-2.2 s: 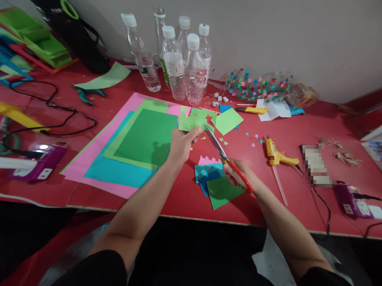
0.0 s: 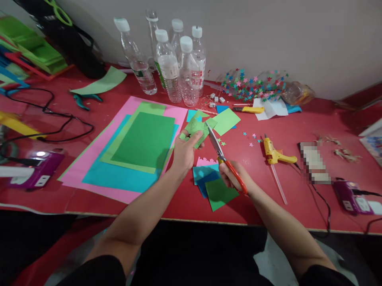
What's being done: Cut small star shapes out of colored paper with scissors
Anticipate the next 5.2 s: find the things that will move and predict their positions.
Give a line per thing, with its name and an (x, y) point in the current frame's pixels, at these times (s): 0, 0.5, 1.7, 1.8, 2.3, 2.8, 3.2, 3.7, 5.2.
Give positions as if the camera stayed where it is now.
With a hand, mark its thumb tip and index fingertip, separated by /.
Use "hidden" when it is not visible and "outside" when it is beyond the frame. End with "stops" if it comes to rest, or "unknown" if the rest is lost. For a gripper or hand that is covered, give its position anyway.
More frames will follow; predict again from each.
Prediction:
light green paper with star cutouts: (196, 128) (196, 129) (191, 125) (190, 124) (191, 122) (192, 120) (195, 117) (196, 115) (201, 117)
left hand: (203, 131)/(197, 132) (203, 132)/(199, 132) (201, 129)/(201, 134) (202, 130)/(200, 135) (199, 130)/(195, 143) (199, 130)/(193, 141) (199, 128)/(197, 131) (198, 129)/(197, 133) (199, 130)/(196, 136)
right hand: (218, 163)/(223, 175) (218, 163)/(225, 175) (217, 164)/(225, 172) (217, 165)/(226, 173) (219, 166)/(225, 175) (222, 165)/(230, 175) (221, 164)/(228, 175) (222, 165)/(231, 176) (221, 166)/(228, 175)

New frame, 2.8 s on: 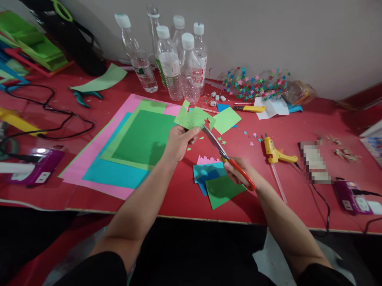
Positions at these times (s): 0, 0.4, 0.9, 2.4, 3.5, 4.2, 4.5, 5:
light green paper with star cutouts: (193, 118) (196, 115) (197, 113) (202, 115) (202, 117) (194, 117) (194, 120) (195, 120)
left hand: (200, 129)/(193, 139) (200, 127)/(198, 129) (198, 127)/(197, 131) (200, 128)/(197, 134) (198, 128)/(195, 134) (199, 130)/(199, 133) (202, 129)/(202, 137) (203, 130)/(203, 138)
right hand: (222, 164)/(230, 173) (221, 162)/(228, 173) (222, 164)/(231, 174) (221, 164)/(228, 173) (220, 164)/(228, 173) (221, 164)/(227, 174) (218, 164)/(221, 174) (217, 164)/(223, 174)

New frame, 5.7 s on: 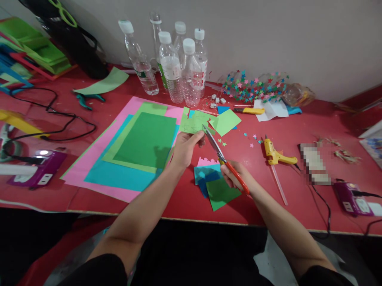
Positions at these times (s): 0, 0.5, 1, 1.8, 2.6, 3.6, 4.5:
light green paper with star cutouts: (196, 122) (198, 117) (201, 116) (207, 121) (204, 119) (208, 126) (211, 128)
left hand: (203, 132)/(204, 139) (200, 129)/(198, 134) (198, 128)/(193, 128) (197, 128)/(196, 132) (195, 128)/(194, 133) (201, 133)/(199, 138) (199, 131)/(198, 136)

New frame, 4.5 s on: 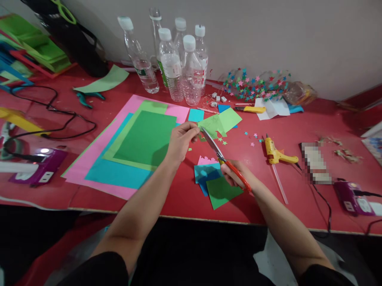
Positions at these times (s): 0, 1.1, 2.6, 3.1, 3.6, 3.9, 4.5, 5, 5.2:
light green paper with star cutouts: (211, 126) (212, 127) (209, 121) (209, 121) (209, 121) (207, 119) (208, 120) (209, 121) (211, 124)

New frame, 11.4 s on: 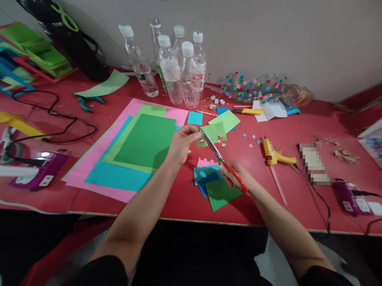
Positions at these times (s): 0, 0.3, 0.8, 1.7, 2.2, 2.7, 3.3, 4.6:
red-handled scissors: (222, 160) (237, 149) (246, 143) (257, 139) (248, 142) (238, 148) (236, 149) (226, 164)
light green paper with star cutouts: (211, 134) (213, 141) (223, 155) (230, 146) (223, 150) (215, 148) (220, 146) (199, 123)
left hand: (201, 134)/(198, 135) (206, 138)/(202, 138) (219, 149)/(215, 149) (221, 155)/(224, 144) (223, 154)/(217, 151) (225, 158)/(222, 158) (224, 159)/(220, 164) (204, 140)/(201, 141)
right hand: (216, 167)/(225, 176) (228, 154)/(231, 163) (233, 151)/(237, 155) (244, 146)/(247, 153) (237, 150)/(240, 157) (228, 156)/(230, 158) (227, 156)/(229, 158) (223, 178)/(225, 177)

